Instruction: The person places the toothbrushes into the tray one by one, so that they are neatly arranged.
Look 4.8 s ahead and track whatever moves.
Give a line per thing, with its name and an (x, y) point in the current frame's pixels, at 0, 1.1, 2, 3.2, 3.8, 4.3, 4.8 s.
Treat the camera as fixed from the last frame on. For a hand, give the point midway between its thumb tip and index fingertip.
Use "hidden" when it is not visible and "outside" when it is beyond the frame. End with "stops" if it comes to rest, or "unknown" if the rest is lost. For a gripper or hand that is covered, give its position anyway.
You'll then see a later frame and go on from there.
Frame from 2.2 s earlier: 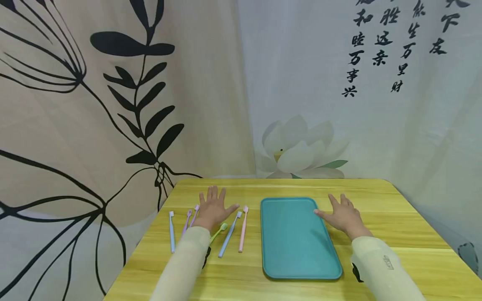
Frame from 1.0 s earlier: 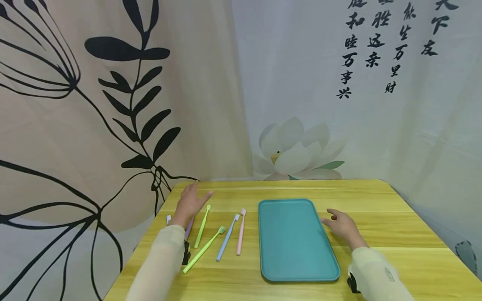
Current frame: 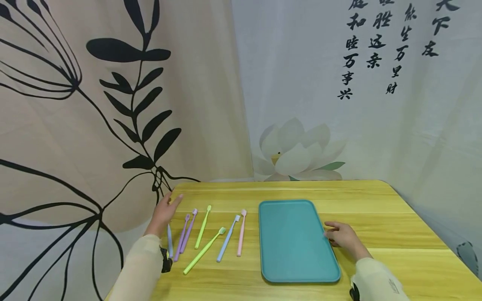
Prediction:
light blue toothbrush: (170, 239) (170, 239) (170, 239) (165, 236) (162, 230) (161, 225) (179, 216)
left hand: (171, 192) (158, 212) (160, 229) (165, 233) (160, 237) (163, 228) (181, 211)

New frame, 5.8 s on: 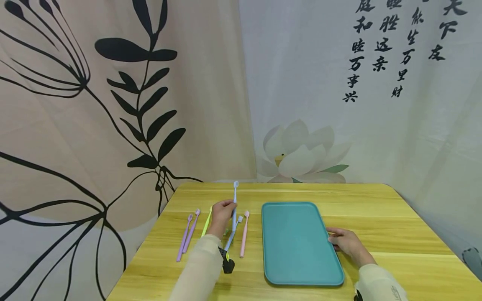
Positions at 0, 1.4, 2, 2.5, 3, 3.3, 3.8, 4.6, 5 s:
light blue toothbrush: (235, 207) (304, 228) (313, 235) (316, 242) (317, 242) (318, 242) (311, 232) stops
left hand: (231, 202) (299, 222) (309, 229) (310, 237) unknown

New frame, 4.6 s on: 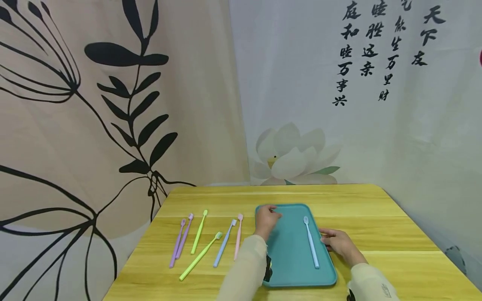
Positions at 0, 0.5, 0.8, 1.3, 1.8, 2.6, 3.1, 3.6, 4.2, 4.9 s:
purple toothbrush: (178, 244) (178, 244) (178, 244) (178, 244) (178, 244) (178, 244) (178, 244) (178, 244) (175, 221) (173, 221)
left hand: (275, 210) (260, 204) (244, 194) (222, 188) (202, 188) (181, 197) (178, 206) (179, 213) (178, 217) (179, 219)
right hand: (317, 234) (316, 233) (308, 226) stops

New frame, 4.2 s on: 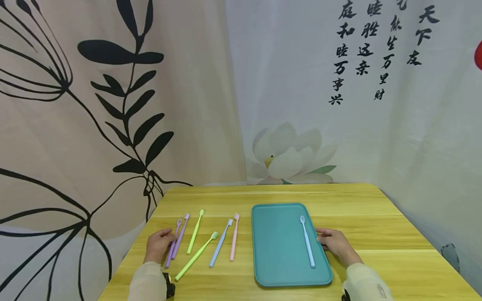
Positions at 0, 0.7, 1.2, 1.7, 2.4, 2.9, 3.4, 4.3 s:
purple toothbrush: (173, 244) (171, 245) (171, 245) (169, 246) (168, 235) (177, 226) (197, 218) (229, 215)
left hand: (170, 233) (170, 235) (171, 236) (170, 235) (169, 223) (178, 215) (199, 208) (232, 205)

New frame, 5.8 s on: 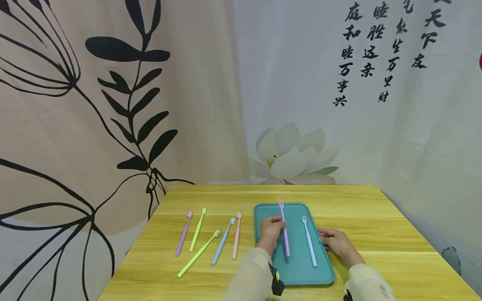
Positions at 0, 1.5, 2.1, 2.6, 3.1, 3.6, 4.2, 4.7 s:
purple toothbrush: (285, 230) (302, 244) stops
left hand: (280, 220) (296, 236) (295, 233) (284, 219) (263, 205) (242, 196) (218, 189) (200, 187)

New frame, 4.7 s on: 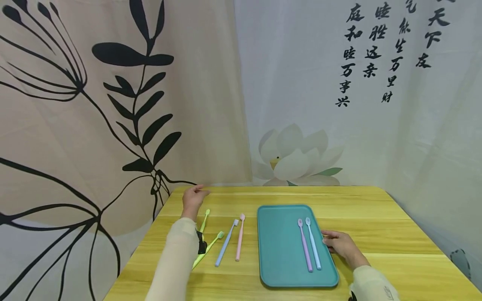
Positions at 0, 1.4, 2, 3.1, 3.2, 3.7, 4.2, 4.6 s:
left hand: (203, 189) (178, 219) (181, 228) (184, 232) (184, 232) (186, 233) (184, 227) (186, 221)

